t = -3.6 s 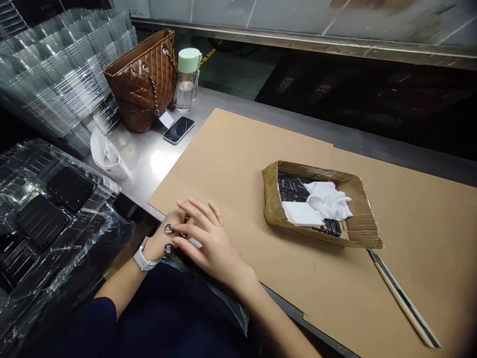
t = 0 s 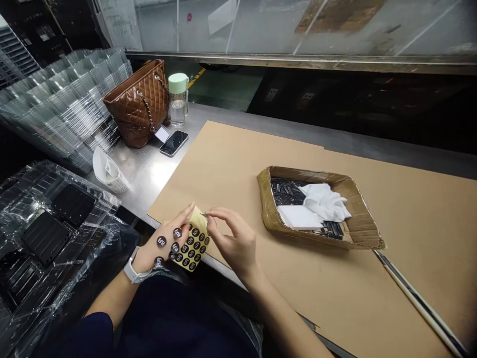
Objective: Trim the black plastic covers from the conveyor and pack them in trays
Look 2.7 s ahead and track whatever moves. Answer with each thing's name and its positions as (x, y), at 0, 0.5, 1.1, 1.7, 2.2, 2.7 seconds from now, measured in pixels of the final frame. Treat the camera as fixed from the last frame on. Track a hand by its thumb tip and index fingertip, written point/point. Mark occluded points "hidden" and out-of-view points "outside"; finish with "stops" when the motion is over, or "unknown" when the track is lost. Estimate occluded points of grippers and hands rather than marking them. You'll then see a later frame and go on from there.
yellow sheet of round black stickers: (192, 242) (190, 223) (188, 237) (192, 230) (194, 225) (193, 235)
left hand: (189, 226)/(196, 204) (186, 218)/(179, 194) (186, 222)/(178, 193) unknown
right hand: (207, 216)/(203, 215) (202, 225)/(204, 214) (210, 218)/(205, 219) (171, 227)/(168, 228) (206, 215)/(208, 206) (190, 221)/(185, 219)

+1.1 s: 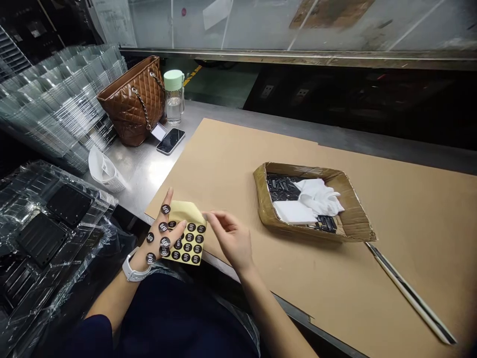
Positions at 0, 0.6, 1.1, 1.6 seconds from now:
yellow sheet of round black stickers: (186, 235) (190, 228) (192, 223) (191, 232)
right hand: (207, 216)/(203, 216) (169, 226)/(166, 226) (204, 213)/(205, 204) (188, 219)/(183, 217)

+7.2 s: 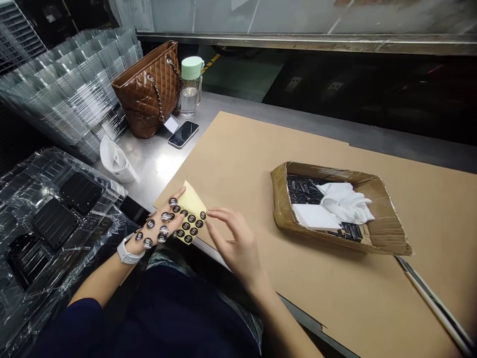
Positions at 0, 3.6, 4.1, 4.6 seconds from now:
long white printed label strip: (117, 160) hidden hidden (187, 219)

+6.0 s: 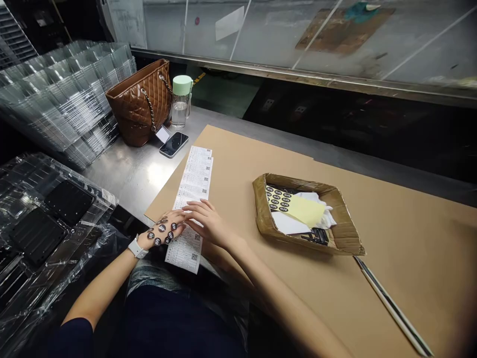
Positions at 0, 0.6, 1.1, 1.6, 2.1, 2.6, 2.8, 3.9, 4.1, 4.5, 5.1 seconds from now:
long white printed label strip: (191, 207) (193, 195) stops
round black sticker: hidden (203, 231) (207, 225) (202, 244) stops
round black sticker: hidden hidden hidden hidden hidden hidden hidden (183, 258) (211, 223) (203, 225) (203, 226)
left hand: (185, 226)/(193, 220) (182, 210)/(191, 202) (169, 239)/(180, 232) (167, 241)/(179, 236) (169, 241)/(179, 237) (169, 240)/(178, 237) (169, 239)/(178, 237) (185, 234)/(195, 228) (184, 231)/(195, 227) (182, 236)/(195, 231) (181, 236)/(195, 231)
right hand: (187, 219)/(183, 220) (203, 228)/(203, 232) (205, 225)/(207, 230) (203, 240)/(205, 248) (202, 241)/(205, 248) (202, 242)/(208, 244) (206, 239)/(210, 241) (193, 249)/(190, 252) (212, 224)/(213, 228) (204, 223)/(207, 229) (204, 224)/(207, 228)

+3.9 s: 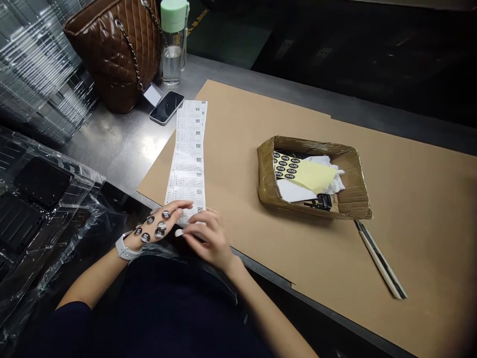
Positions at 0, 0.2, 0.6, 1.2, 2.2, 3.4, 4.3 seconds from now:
round black sticker: (179, 233) (210, 195) (199, 196) (198, 196) (199, 196) hidden (195, 200)
round black sticker: hidden hidden hidden hidden hidden (170, 217) (201, 184)
right hand: (189, 224)/(187, 227) (211, 197)/(211, 200) (202, 196)/(206, 201) (202, 197)/(205, 200) (202, 197)/(206, 201) (174, 211)/(173, 210) (207, 183)/(207, 188)

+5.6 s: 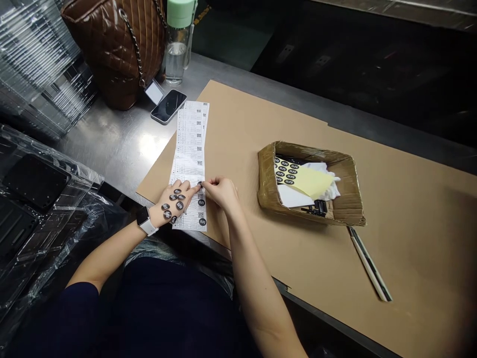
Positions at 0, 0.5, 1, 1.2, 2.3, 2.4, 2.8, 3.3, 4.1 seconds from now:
long white printed label strip: (189, 167) (190, 167) (190, 168) (190, 168) (189, 175) (190, 177) (191, 175) stops
round black sticker: (200, 184) (201, 186) hidden hidden (208, 202) stops
round black sticker: hidden hidden hidden hidden (206, 185) (206, 187) (205, 195) stops
left hand: (192, 194)/(199, 187) (191, 194)/(197, 189) (187, 192)/(197, 185) (189, 191)/(197, 183) (193, 204)/(194, 195) (194, 211)/(197, 200) (197, 208)/(200, 203) (195, 205)/(201, 200) (193, 201)/(204, 197)
right hand: (206, 184)/(205, 188) (205, 187)/(208, 189) (210, 182)/(212, 181) (201, 187)/(198, 183) (210, 183)/(210, 187) (208, 185)/(209, 189) (208, 193)/(209, 198) (206, 195)/(208, 200) (214, 193)/(215, 191)

